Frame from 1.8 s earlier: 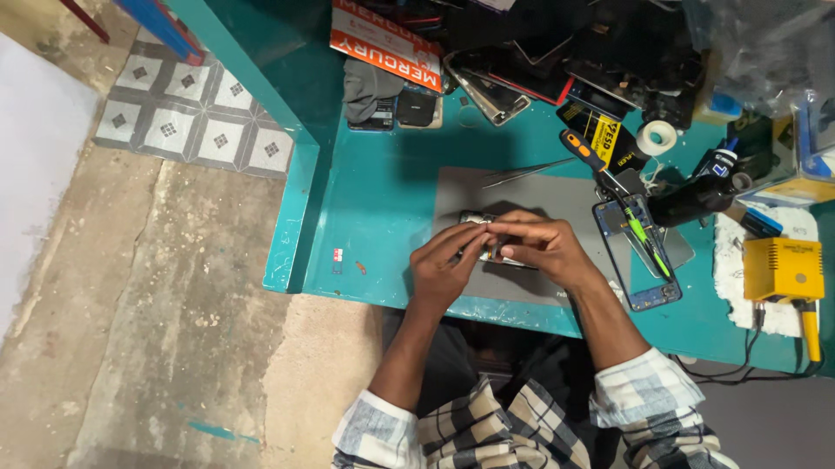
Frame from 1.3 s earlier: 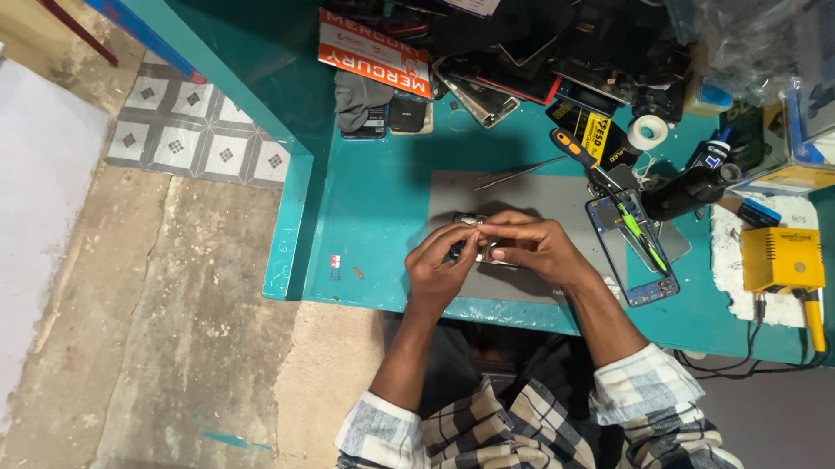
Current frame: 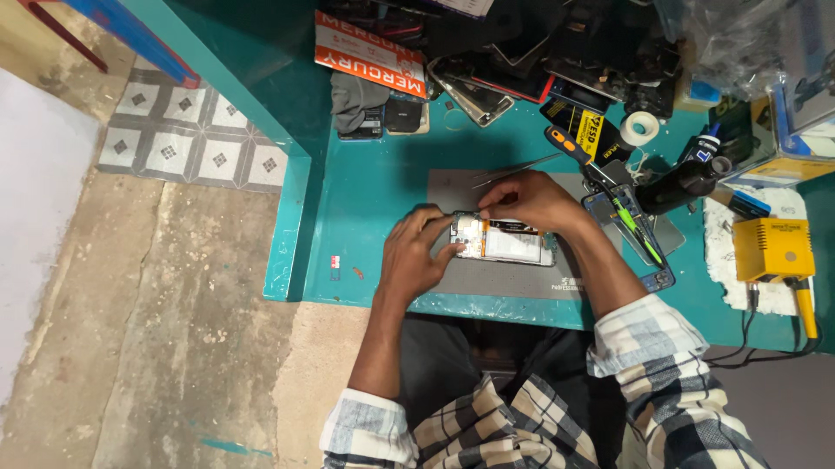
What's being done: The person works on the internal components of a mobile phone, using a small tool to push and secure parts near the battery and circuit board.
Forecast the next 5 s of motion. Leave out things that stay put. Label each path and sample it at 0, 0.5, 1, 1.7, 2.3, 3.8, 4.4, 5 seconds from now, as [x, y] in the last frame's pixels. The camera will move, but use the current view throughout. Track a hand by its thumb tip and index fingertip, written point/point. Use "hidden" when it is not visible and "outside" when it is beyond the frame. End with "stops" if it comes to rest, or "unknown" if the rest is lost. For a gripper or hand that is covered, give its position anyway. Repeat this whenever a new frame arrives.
right hand: [485, 215]/[485, 208] [485, 216]/[486, 209] [486, 219]/[488, 211] [487, 217]/[487, 209] [486, 216]/[486, 211] [486, 215]/[485, 209] [498, 231]/[481, 220] [497, 230]/[482, 221]

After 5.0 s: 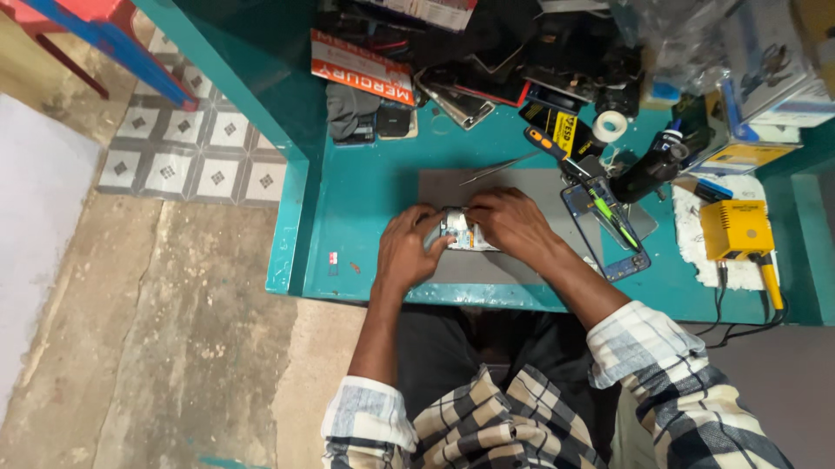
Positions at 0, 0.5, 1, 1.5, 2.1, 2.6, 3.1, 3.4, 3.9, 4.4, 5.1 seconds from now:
metal tweezers: [500, 167] [500, 167] [500, 167] [500, 167] [547, 191] [576, 240] [566, 221] [570, 213] [565, 206] stops
left hand: [454, 239]/[441, 214] [470, 254]/[462, 210] [470, 257]/[458, 214] [471, 255]/[453, 214] [464, 251]/[450, 209] [465, 256]/[460, 211] stops
right hand: [483, 222]/[469, 214] [508, 221]/[505, 200] [511, 269]/[541, 195] [508, 237]/[520, 180] [551, 181]/[551, 170] [567, 240]/[561, 225] [552, 218]/[550, 212] [552, 207]/[548, 209] [547, 198]/[546, 201] stops

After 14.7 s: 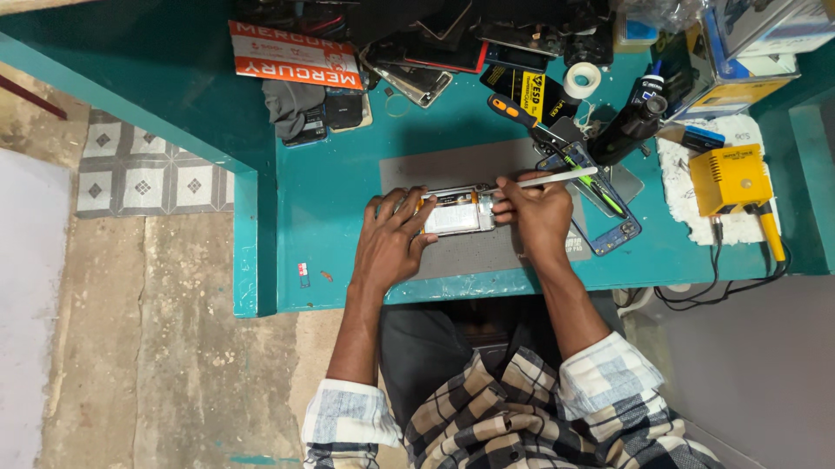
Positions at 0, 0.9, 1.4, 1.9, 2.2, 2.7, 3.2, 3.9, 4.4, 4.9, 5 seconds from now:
metal tweezers: [543, 180] [519, 191] [511, 181] stops
green and black pry tool: [594, 185] [594, 185] [585, 182] [576, 178] [570, 158] [564, 170] [571, 182] [574, 181] [561, 180] stops
right hand: [503, 182]/[519, 179] [525, 192]/[540, 182] [562, 175]/[555, 147] [488, 201]/[494, 183] [487, 180]/[492, 173] [487, 188]/[492, 180] [486, 191]/[498, 185] [488, 194]/[501, 188] [484, 189]/[494, 185] stops

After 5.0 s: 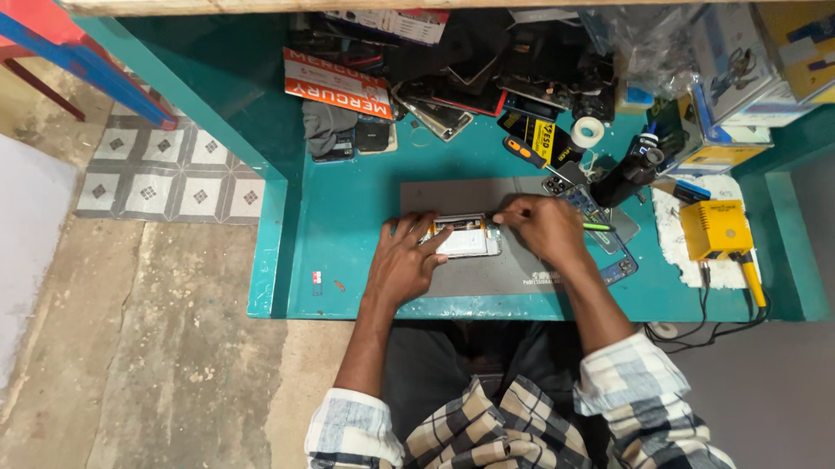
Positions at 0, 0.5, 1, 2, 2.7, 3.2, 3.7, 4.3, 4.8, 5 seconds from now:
green and black pry tool: [571, 223] [572, 230] [572, 227] [580, 229] [574, 228] [649, 260] [615, 251] stops
right hand: [497, 221]/[505, 220] [496, 225]/[505, 224] [495, 224]/[504, 221] [499, 223]/[509, 221] [497, 225]/[506, 223] [595, 225]/[599, 210] [510, 229]/[499, 221] [501, 229]/[497, 221] [539, 228]/[554, 224] [517, 224]/[536, 218]

